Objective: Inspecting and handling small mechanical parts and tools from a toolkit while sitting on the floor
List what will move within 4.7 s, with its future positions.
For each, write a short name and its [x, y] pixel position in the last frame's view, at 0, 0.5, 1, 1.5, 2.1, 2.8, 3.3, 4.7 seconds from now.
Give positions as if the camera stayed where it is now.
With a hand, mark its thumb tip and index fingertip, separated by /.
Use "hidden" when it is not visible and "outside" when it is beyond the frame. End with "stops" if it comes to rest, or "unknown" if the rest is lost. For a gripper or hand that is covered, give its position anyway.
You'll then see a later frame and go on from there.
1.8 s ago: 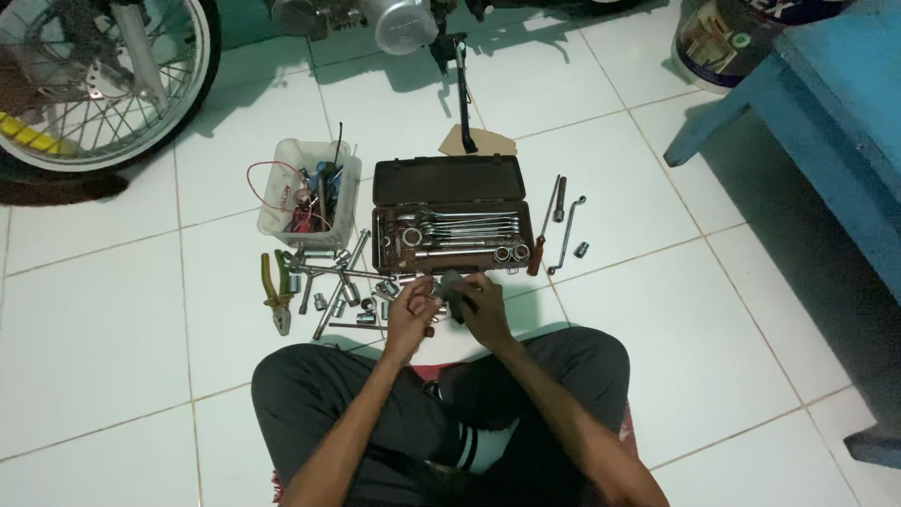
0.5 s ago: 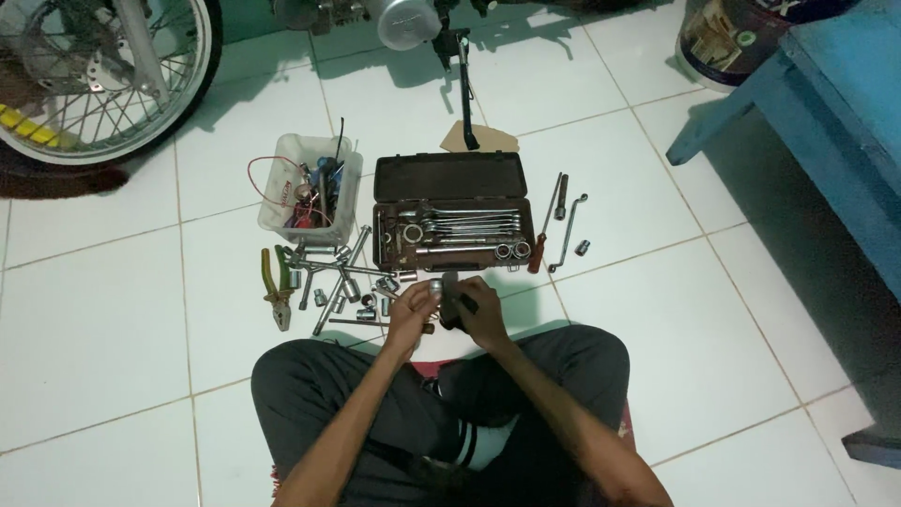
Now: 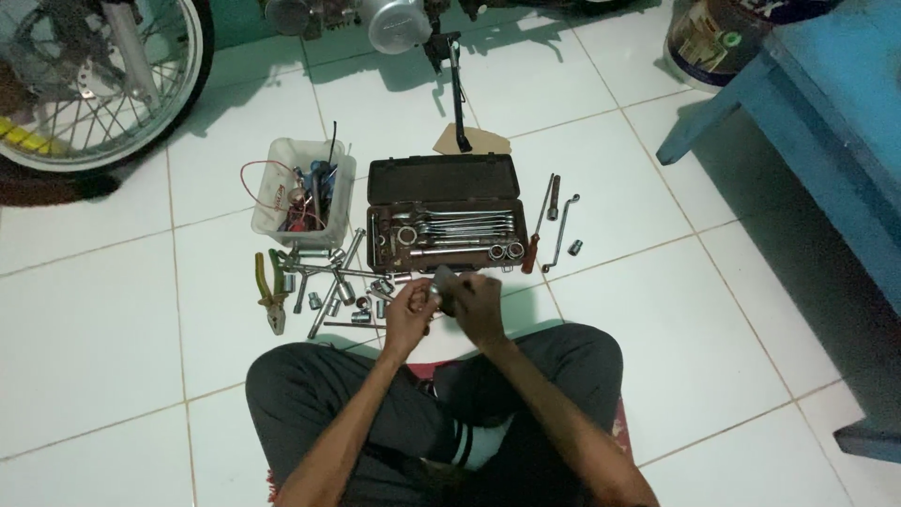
large chrome socket: [432, 289] [426, 286] [443, 304] [453, 296] [484, 242] [482, 253] stops
dark grey cloth: [445, 286] [467, 315] [482, 326] stops
left hand: [438, 301]/[431, 285] [430, 296]/[415, 275] [446, 312]/[447, 292] [458, 309]/[448, 280] [487, 256]/[488, 233] [476, 248]/[482, 240] [494, 245]/[482, 247] [438, 240]/[439, 242]
right hand: [450, 294]/[448, 284] [470, 324]/[465, 316] [452, 312]/[451, 292] [458, 304]/[457, 289] [496, 244]/[492, 236] [494, 235]/[504, 233] [517, 232]/[525, 227] [494, 250]/[496, 254]

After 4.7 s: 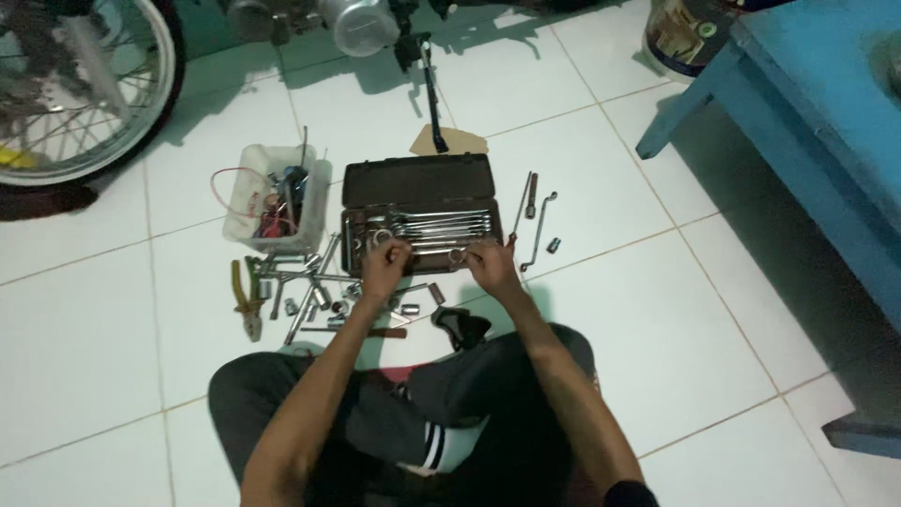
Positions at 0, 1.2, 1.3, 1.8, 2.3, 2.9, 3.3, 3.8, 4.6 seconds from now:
dark grey cloth: [460, 327] [453, 327] [455, 328] [451, 340] [462, 341] [454, 330] [458, 304] [456, 295] [419, 288]
small chrome socket: [410, 308] [410, 308] [410, 308] [410, 308] [412, 310] [390, 297] [390, 304] hidden hidden
left hand: [407, 245]/[409, 247] [372, 282]/[375, 279] [366, 283]/[368, 278] [395, 316]/[398, 297] [402, 324]/[406, 303] [394, 304]/[388, 289] [400, 321]/[396, 304] [403, 322]/[406, 304] [396, 283]/[391, 272]
right hand: [463, 254]/[465, 258] [444, 333]/[448, 321] [439, 323]/[446, 311] [414, 314]/[417, 299] [411, 318]/[415, 306] [444, 311]/[452, 307] [462, 318]/[465, 292] [452, 300]/[463, 288] [439, 298]/[435, 267]

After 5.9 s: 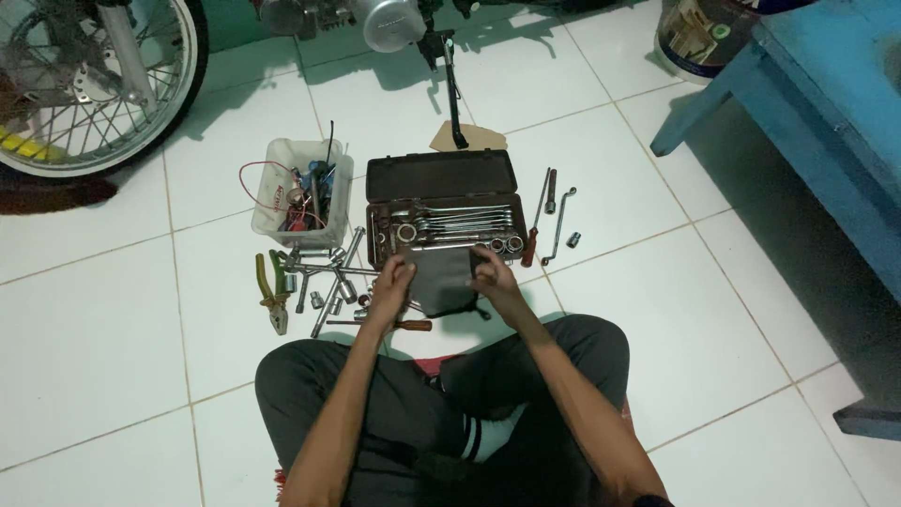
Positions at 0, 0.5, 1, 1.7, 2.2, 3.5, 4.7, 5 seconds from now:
dark grey cloth: [442, 280] [448, 270] [449, 280] [449, 295] [445, 282] [457, 279] [461, 277] [454, 285]
small chrome socket: hidden hidden hidden hidden hidden [438, 285] [421, 270] [430, 271]
left hand: [412, 266]/[407, 258] [432, 290]/[421, 258] [433, 284]/[430, 267] [438, 301]/[434, 290] [425, 279]/[432, 278] [442, 293]/[437, 279] [423, 273]/[419, 264] [429, 278]/[422, 262]
right hand: [465, 281]/[473, 249] [465, 281]/[480, 234] [466, 277]/[472, 264] [463, 286]/[470, 274] [440, 302]/[446, 266] [459, 289]/[460, 262] [468, 281]/[463, 259] [457, 293]/[454, 271]

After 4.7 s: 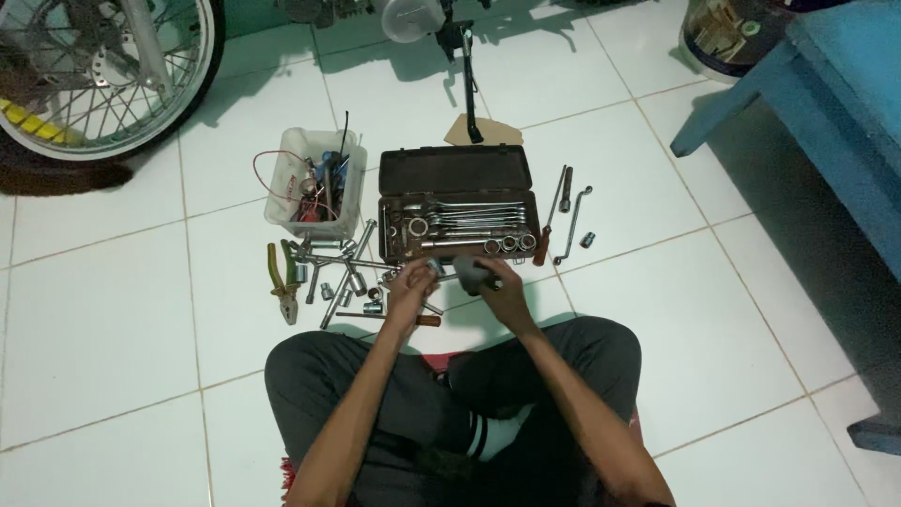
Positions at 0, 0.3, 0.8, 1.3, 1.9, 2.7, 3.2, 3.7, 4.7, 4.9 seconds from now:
dark grey cloth: [472, 275] [465, 283] [468, 276] [459, 281] [460, 277] [461, 230] [454, 197] [460, 192] [466, 199] [468, 197]
small chrome socket: [432, 266] [441, 268] [447, 275] [440, 268] [440, 267] [436, 219] [433, 194] [435, 184] [442, 191] [443, 191]
left hand: [433, 270]/[430, 261] [439, 275]/[433, 258] [447, 278]/[444, 265] [438, 272]/[434, 262] [440, 274]/[437, 260] [436, 224]/[432, 209] [432, 201]/[427, 188] [435, 193]/[430, 175] [442, 198]/[437, 183] [444, 201]/[438, 183]
right hand: [479, 279]/[474, 257] [467, 291]/[466, 269] [473, 284]/[470, 263] [468, 289]/[459, 273] [471, 288]/[464, 266] [467, 236]/[462, 212] [460, 206]/[456, 181] [465, 199]/[463, 179] [472, 208]/[468, 184] [475, 201]/[472, 180]

